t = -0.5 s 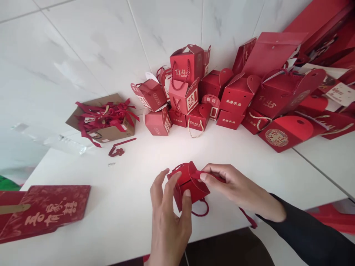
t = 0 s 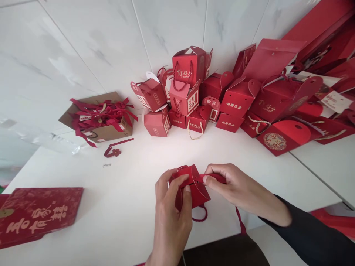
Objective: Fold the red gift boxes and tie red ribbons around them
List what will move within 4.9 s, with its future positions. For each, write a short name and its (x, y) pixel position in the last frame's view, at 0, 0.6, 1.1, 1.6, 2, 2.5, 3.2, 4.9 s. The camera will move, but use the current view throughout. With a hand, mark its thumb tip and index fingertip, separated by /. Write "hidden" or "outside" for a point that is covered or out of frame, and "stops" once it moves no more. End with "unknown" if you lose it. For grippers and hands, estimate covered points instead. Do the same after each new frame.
small red gift box with cord handles: (191, 187) (191, 186) (187, 189) (182, 192) (180, 194) (180, 193) (185, 189) (189, 189)
red satin ribbon: (215, 178) (211, 178) (214, 211) (171, 191) (170, 192) (166, 193) (162, 199) (183, 189)
left hand: (184, 188)/(188, 176) (190, 183)/(194, 179) (174, 184)/(182, 191) (160, 199)/(157, 191) (162, 199)/(158, 191) (163, 190)/(167, 195) (134, 213)/(134, 213) unknown
right hand: (203, 177)/(215, 188) (200, 177)/(212, 187) (187, 182)/(184, 181) (176, 185)/(178, 193) (173, 186)/(181, 196) (172, 189)/(174, 198) (202, 189)/(196, 165) (212, 180)/(208, 175)

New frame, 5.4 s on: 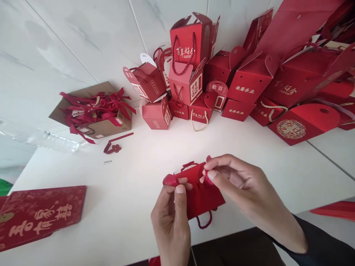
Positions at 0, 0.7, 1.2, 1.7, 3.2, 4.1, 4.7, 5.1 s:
small red gift box with cord handles: (200, 192) (203, 199) (202, 197) (207, 195) stops
red satin ribbon: (186, 180) (183, 178) (182, 173) (193, 175) (204, 194) (207, 190) (197, 193) (199, 192)
left hand: (179, 185)/(187, 188) (192, 179)/(199, 200) (184, 178)/(195, 183) (186, 178)/(195, 192) (185, 195)/(186, 192) (166, 205)/(168, 181) (182, 197)/(185, 189) (186, 196)/(188, 192)
right hand: (208, 171)/(205, 173) (195, 188)/(179, 169) (204, 184)/(200, 180) (208, 180)/(209, 182) (225, 180)/(243, 192) (229, 170)/(234, 180) (215, 193)/(208, 180) (219, 184)/(218, 189)

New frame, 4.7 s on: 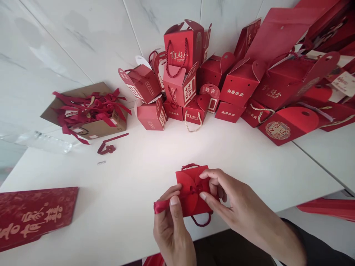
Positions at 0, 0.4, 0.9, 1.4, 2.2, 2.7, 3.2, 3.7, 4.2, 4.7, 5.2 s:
small red gift box with cord handles: (195, 191) (195, 191) (195, 191) (203, 195) (200, 192) (193, 190) (194, 191) (199, 190) (199, 190) (201, 200) (200, 196)
red satin ribbon: (189, 192) (190, 191) (196, 189) (191, 173) (189, 189) (185, 184) (192, 182) (195, 185) (197, 188) (184, 164) (196, 190)
left hand: (173, 196)/(177, 189) (177, 195)/(180, 191) (161, 201)/(168, 188) (201, 186)/(204, 202) (186, 196)/(181, 191) (194, 194)/(192, 189) (196, 194)/(193, 188) (180, 191)/(179, 191) (169, 194)/(167, 193) (178, 170)/(153, 145) (171, 181)/(160, 178)
right hand: (205, 192)/(199, 180) (209, 183)/(208, 188) (215, 178)/(214, 180) (205, 181)/(190, 178) (221, 183)/(215, 178) (205, 187)/(200, 193) (208, 189)/(206, 194) (214, 180)/(211, 183) (219, 177)/(216, 175) (212, 193)/(188, 184) (220, 184)/(206, 166)

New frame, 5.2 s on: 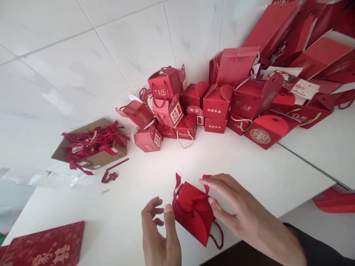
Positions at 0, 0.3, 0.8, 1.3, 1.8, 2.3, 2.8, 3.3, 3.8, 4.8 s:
small red gift box with cord handles: (194, 212) (197, 212) (195, 211) (195, 207) (196, 205) (196, 205) (194, 209) (198, 209) (198, 216) (196, 217)
red satin ribbon: (190, 207) (190, 206) (181, 202) (183, 199) (192, 200) (193, 200) (190, 201) (190, 202) (192, 200) (186, 201)
left hand: (167, 201)/(160, 199) (182, 210)/(178, 229) (184, 209)/(183, 218) (188, 203)/(186, 211) (179, 203)/(181, 207) (172, 208)/(172, 214) (189, 205)/(185, 190) (184, 201)/(188, 200) (187, 193)/(194, 195) (185, 195)/(193, 194)
right hand: (212, 197)/(197, 182) (206, 200)/(196, 196) (201, 202)/(200, 211) (202, 199)/(202, 206) (207, 188)/(208, 195) (210, 188)/(207, 187) (198, 201)/(188, 201) (206, 190)/(199, 193) (199, 198)/(190, 199) (197, 198)/(195, 203)

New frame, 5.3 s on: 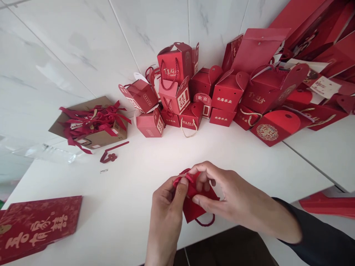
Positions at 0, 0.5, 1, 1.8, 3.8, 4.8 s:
small red gift box with cord handles: (199, 199) (199, 201) (199, 200) (199, 196) outside outside
red satin ribbon: (188, 183) (188, 179) (186, 193) (190, 191) (118, 261) outside
left hand: (189, 178)/(194, 187) (189, 177)/(194, 192) (193, 188)/(191, 183) (181, 193)/(186, 188) outside outside
right hand: (197, 192)/(191, 178) (197, 181)/(195, 184) (202, 192)/(190, 180) (194, 179)/(187, 190) unknown

